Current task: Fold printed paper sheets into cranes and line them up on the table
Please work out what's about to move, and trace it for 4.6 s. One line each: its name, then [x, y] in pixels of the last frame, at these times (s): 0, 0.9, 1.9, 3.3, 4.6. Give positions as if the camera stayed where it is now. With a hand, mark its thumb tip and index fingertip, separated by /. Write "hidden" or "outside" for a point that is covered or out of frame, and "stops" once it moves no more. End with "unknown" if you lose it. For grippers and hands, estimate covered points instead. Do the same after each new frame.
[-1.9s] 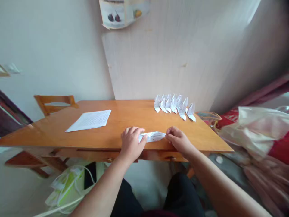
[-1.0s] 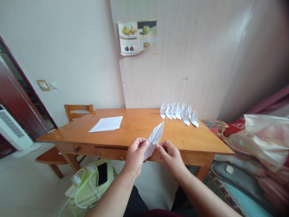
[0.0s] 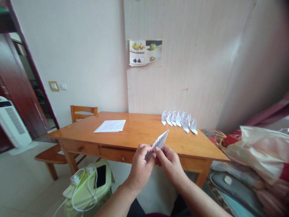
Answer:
folded printed paper crane: [158, 144] [160, 149] [151, 159] [145, 167] [146, 171]
left hand: [155, 154]/[156, 153] [156, 161]/[152, 158] [149, 156]/[144, 157] [146, 163]/[148, 162] [148, 168]/[149, 167]
right hand: [157, 149]/[157, 155] [160, 155]/[159, 160] [156, 155]/[158, 165] [148, 165]/[152, 171] [149, 158]/[152, 166]

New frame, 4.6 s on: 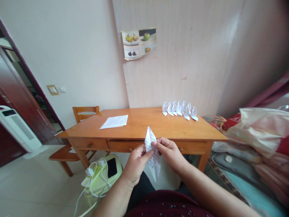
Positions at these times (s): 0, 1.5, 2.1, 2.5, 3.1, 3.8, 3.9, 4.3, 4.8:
folded printed paper crane: [152, 153] [147, 149] [147, 152] [147, 149] [142, 145] [141, 144] [143, 144] [141, 143] [147, 153]
left hand: [154, 150]/[154, 150] [148, 146]/[149, 146] [150, 146]/[151, 145] [149, 145]/[149, 144] [145, 141]/[144, 140] [144, 140]/[142, 138] [146, 141]/[145, 139] [144, 140]/[142, 138] [148, 146]/[146, 143]
right hand: [154, 143]/[157, 150] [153, 142]/[151, 149] [150, 147]/[154, 154] [148, 153]/[152, 157] [148, 158]/[153, 161] [150, 155]/[150, 156] [148, 154]/[149, 155] [150, 153]/[151, 157] [152, 157]/[143, 150]

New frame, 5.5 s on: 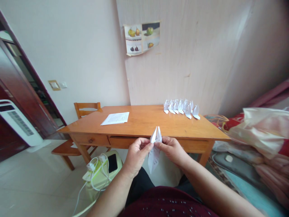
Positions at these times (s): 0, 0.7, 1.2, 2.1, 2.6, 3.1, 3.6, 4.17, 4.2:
folded printed paper crane: [154, 149] [154, 151] [154, 154] [153, 159] [153, 157] [153, 153] [157, 150] stops
left hand: [153, 144]/[151, 144] [151, 144]/[150, 145] [151, 144]/[152, 144] [145, 138]/[146, 141] [151, 144]/[152, 145] [152, 146]/[150, 148] [157, 146]/[154, 143] stops
right hand: [155, 143]/[154, 146] [152, 148]/[152, 150] [152, 150]/[151, 153] [150, 156]/[149, 158] [150, 152]/[151, 156] [152, 151]/[154, 156] [157, 151]/[161, 158] [162, 149]/[160, 149] [163, 146]/[161, 147]

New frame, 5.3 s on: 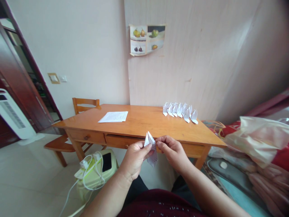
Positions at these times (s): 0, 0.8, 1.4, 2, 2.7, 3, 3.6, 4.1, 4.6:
folded printed paper crane: [151, 149] [151, 151] [150, 152] [150, 151] [153, 153] [154, 153] stops
left hand: [154, 145]/[155, 143] [155, 145]/[157, 144] [153, 143]/[156, 143] [153, 143]/[156, 142] [154, 145]/[159, 144] [154, 145]/[160, 144] [155, 145]/[160, 145] [156, 147]/[160, 148] [158, 148]/[160, 150]
right hand: [158, 143]/[157, 145] [152, 142]/[153, 144] [151, 143]/[152, 144] [150, 142]/[151, 143] [150, 143]/[151, 143] [150, 143]/[152, 144] [151, 142]/[153, 144] [152, 142]/[155, 144] [154, 142]/[155, 146]

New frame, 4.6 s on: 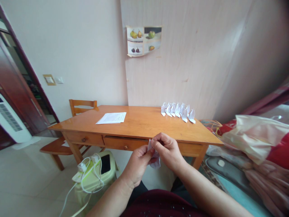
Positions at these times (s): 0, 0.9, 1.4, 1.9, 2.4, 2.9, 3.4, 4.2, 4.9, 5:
folded printed paper crane: [154, 154] [151, 154] [151, 152] [151, 152] [150, 152] [150, 152] stops
left hand: [156, 148]/[159, 150] [151, 145]/[153, 146] [150, 143]/[151, 144] stops
right hand: [153, 142]/[154, 146] [158, 137]/[158, 143] [151, 148]/[153, 148] [152, 146]/[153, 148] [152, 145]/[153, 148] [151, 145]/[153, 149] stops

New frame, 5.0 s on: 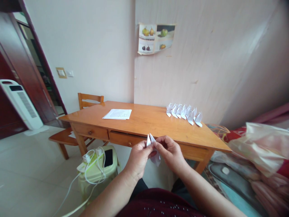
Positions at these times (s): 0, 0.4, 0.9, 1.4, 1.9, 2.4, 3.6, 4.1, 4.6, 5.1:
left hand: [157, 144]/[157, 144] [158, 144]/[158, 144] [159, 145]/[159, 144] [159, 146]/[160, 145] [159, 145]/[159, 148] [159, 148]/[158, 152] [158, 146]/[160, 145] [161, 147]/[162, 146] [154, 144]/[154, 141] [150, 141]/[150, 138]
right hand: [156, 144]/[156, 145] [156, 143]/[155, 145] [154, 144]/[155, 146] [155, 142]/[156, 145] [156, 140]/[156, 143] [156, 140]/[157, 143] [164, 135]/[163, 139] [157, 144]/[155, 146] [163, 140]/[161, 144] [158, 152]/[157, 156]

